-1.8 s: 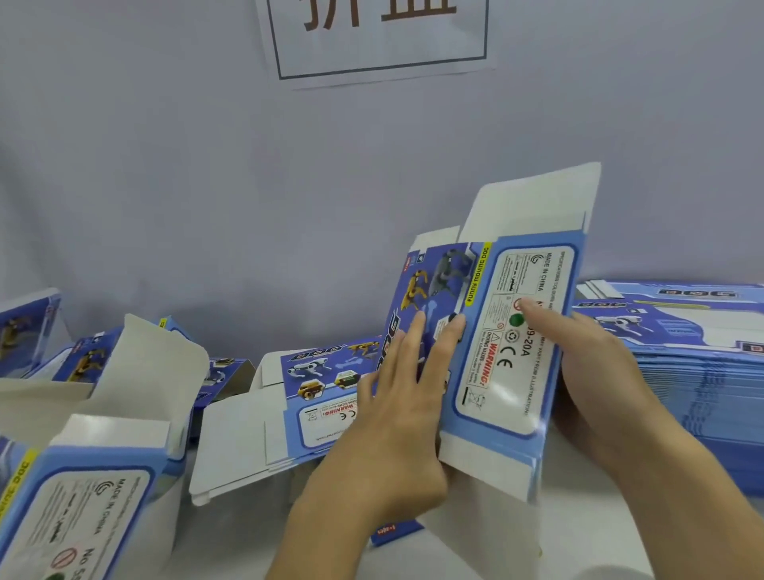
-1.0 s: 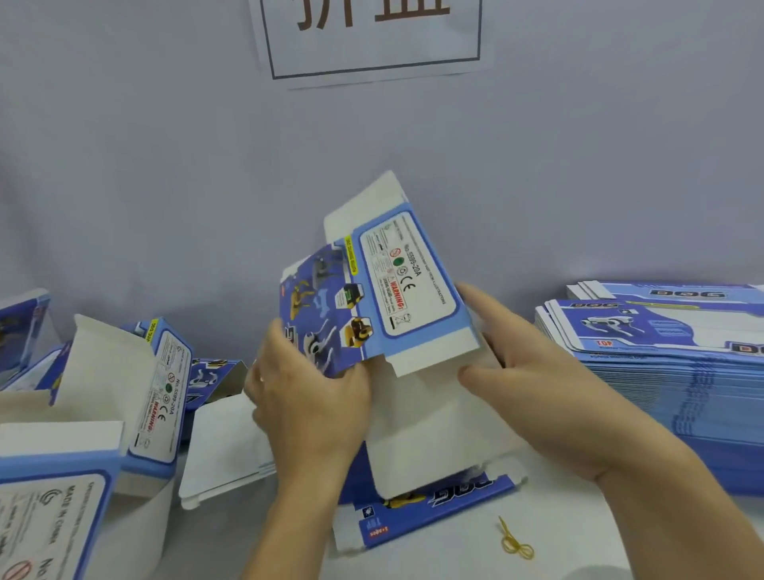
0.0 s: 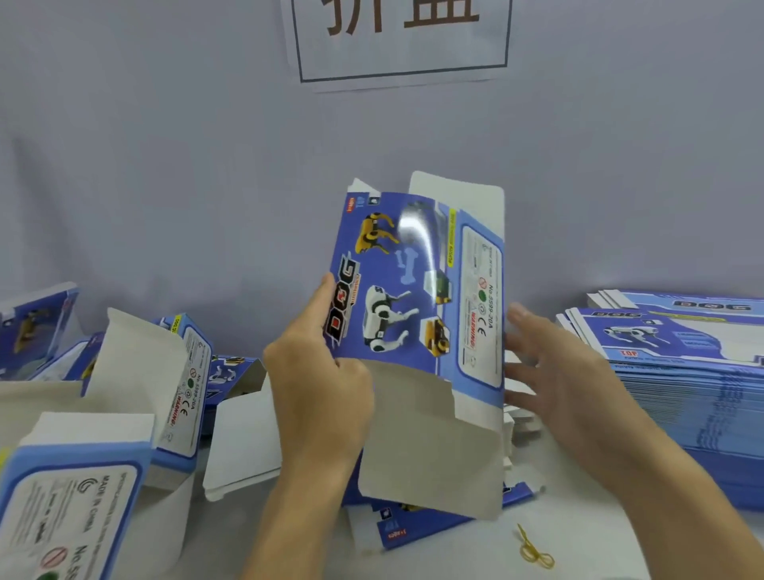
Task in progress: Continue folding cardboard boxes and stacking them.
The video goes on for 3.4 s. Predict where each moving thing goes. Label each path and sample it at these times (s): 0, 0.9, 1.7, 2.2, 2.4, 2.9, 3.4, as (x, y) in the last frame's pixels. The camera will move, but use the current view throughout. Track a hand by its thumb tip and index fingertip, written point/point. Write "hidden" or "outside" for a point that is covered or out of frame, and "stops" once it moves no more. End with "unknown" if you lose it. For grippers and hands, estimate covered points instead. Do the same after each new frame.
blue robot dog toy box: (415, 311) (375, 352) (453, 413) (468, 422) (452, 430) (455, 433) (465, 449)
left hand: (340, 343)/(331, 271) (342, 275)/(365, 277) (400, 288)/(445, 307) (377, 285)/(429, 297) (360, 270)/(374, 250) (354, 275)/(417, 297) (395, 292)/(424, 287)
right hand: (510, 316)/(475, 311) (402, 374)/(405, 326) (500, 305)/(511, 255) (510, 283)/(518, 242) (512, 287)/(509, 242) (490, 293)/(444, 283) (527, 294)/(503, 285)

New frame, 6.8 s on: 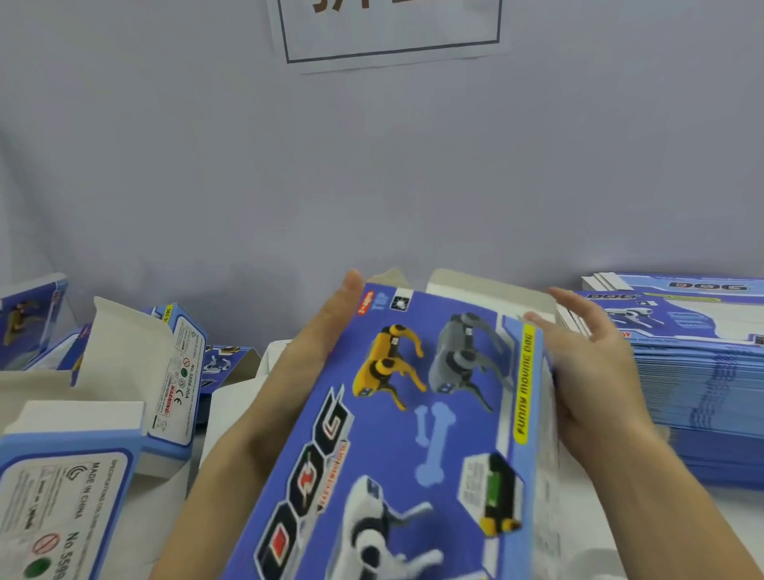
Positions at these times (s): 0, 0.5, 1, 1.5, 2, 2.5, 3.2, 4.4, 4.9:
blue robot dog toy box: (412, 448) (431, 414) (463, 356) (435, 397) (441, 412) (442, 399) (445, 393) (430, 391) (426, 395)

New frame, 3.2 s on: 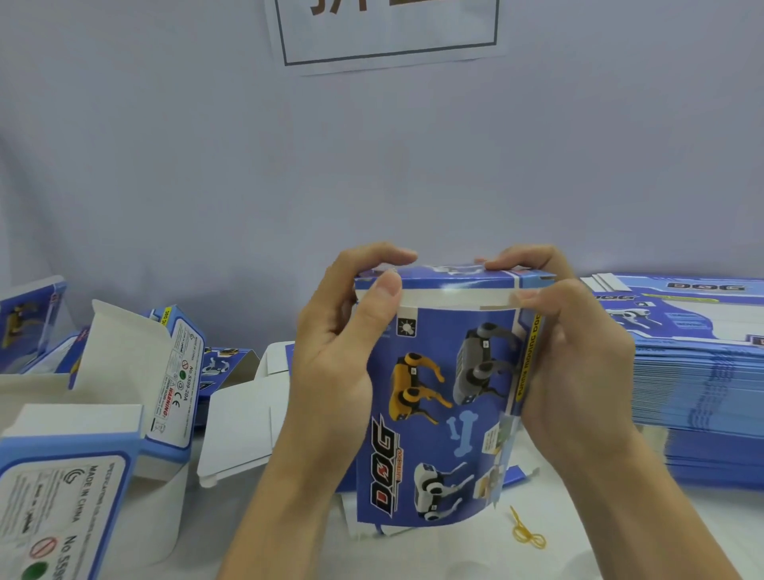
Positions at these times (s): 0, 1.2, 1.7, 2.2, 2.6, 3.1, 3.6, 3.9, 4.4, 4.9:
blue robot dog toy box: (442, 395) (427, 393) (423, 397) (429, 397) (426, 393) (427, 391) (422, 392) (418, 389) (337, 286) (516, 282)
left hand: (391, 273)/(411, 266) (366, 269)/(398, 283) (348, 262)/(380, 275) (372, 275)/(386, 290) (415, 272)/(392, 265) (404, 290)/(404, 283) (395, 278)/(391, 283) (384, 269)/(376, 254) (230, 277)/(236, 303) (402, 294)/(361, 274)
right hand: (515, 306)/(493, 275) (500, 290)/(488, 292) (489, 270)/(468, 281) (488, 292)/(476, 304) (476, 273)/(468, 252) (483, 291)/(472, 284) (484, 293)/(479, 291) (464, 276)/(484, 221) (356, 308)/(390, 394) (559, 272)/(575, 236)

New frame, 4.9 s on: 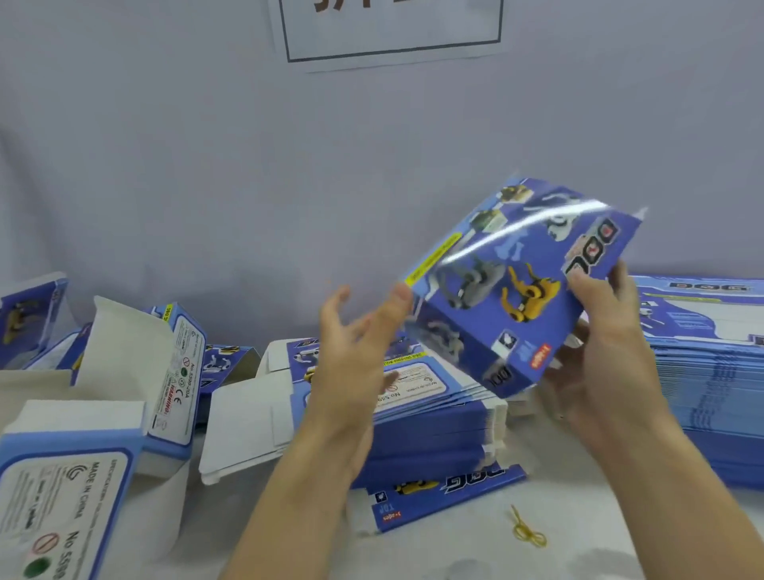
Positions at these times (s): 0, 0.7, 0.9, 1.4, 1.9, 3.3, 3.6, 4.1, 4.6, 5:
blue robot dog toy box: (519, 281) (448, 380) (439, 391) (436, 402) (424, 425) (422, 448) (442, 441) (438, 426) stops
left hand: (407, 292)/(364, 272) (392, 303)/(365, 250) (395, 318)/(338, 245) (384, 287)/(380, 256) (371, 289)/(389, 298) (364, 299)/(364, 321) (413, 304)/(384, 269) (366, 292)/(370, 277) (372, 297)/(361, 263) (372, 289)/(375, 321)
right hand: (563, 271)/(579, 235) (459, 321)/(482, 248) (456, 334)/(472, 245) (454, 315)/(479, 226) (475, 305)/(462, 311) (456, 302)/(439, 300) (505, 277)/(470, 299) (460, 299)/(474, 253) (467, 305)/(483, 250) (492, 284)/(476, 322)

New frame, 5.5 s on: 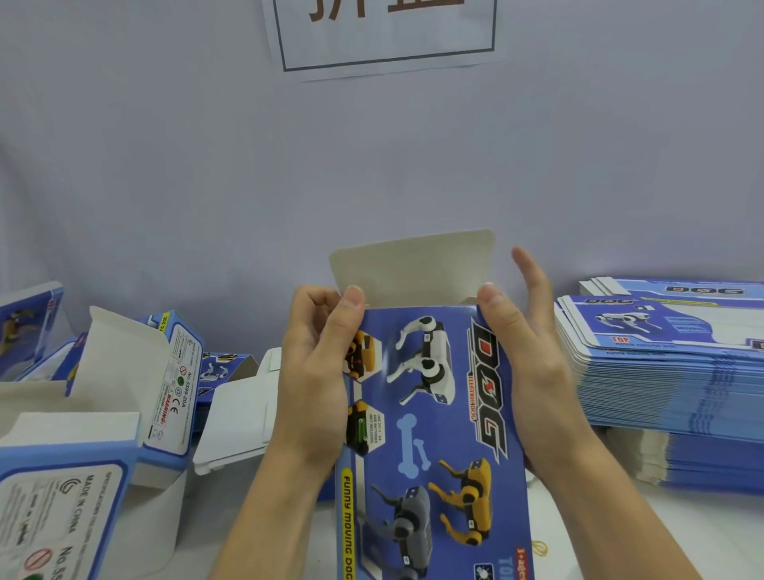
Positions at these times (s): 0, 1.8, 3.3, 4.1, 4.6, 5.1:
blue robot dog toy box: (432, 440) (465, 509) (246, 204) (92, 277) stops
blue robot dog toy box: (257, 404) (257, 404) (257, 404) (373, 354) (363, 185) (460, 321)
left hand: (359, 290)/(354, 323) (383, 375)/(403, 385) (275, 308)/(280, 262) (390, 361)/(394, 364) (321, 250)/(351, 269) (433, 393)/(470, 296)
right hand: (484, 295)/(490, 254) (453, 362)/(449, 383) (579, 327)/(555, 313) (525, 346)/(502, 331) (442, 322)/(444, 280) (484, 289)/(434, 291)

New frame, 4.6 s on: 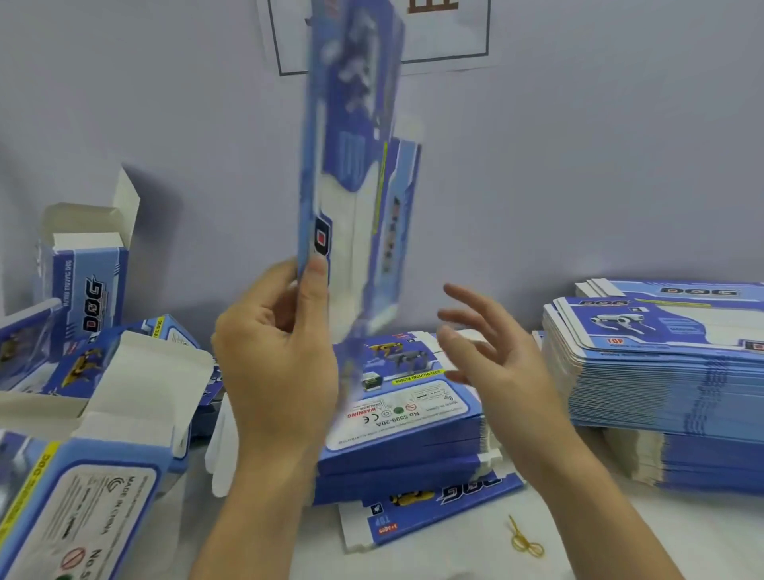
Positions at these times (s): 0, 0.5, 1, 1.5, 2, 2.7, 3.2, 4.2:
blue robot dog toy box: (356, 191) (455, 324) (451, 342) (426, 324) (445, 313) (478, 305) (449, 363) (423, 416)
left hand: (316, 254)/(345, 274) (428, 396)/(465, 299) (411, 375)/(388, 273) (410, 347)/(329, 308) (421, 337)/(415, 300) (418, 311)/(405, 287) (446, 318)/(392, 271) (347, 279)/(373, 322)
right hand: (437, 326)/(439, 283) (478, 293)/(429, 295) (423, 321)/(444, 318) (471, 313)/(477, 259) (462, 308)/(429, 317) (498, 305)/(493, 309) (501, 298)/(481, 247) (490, 267)/(452, 299)

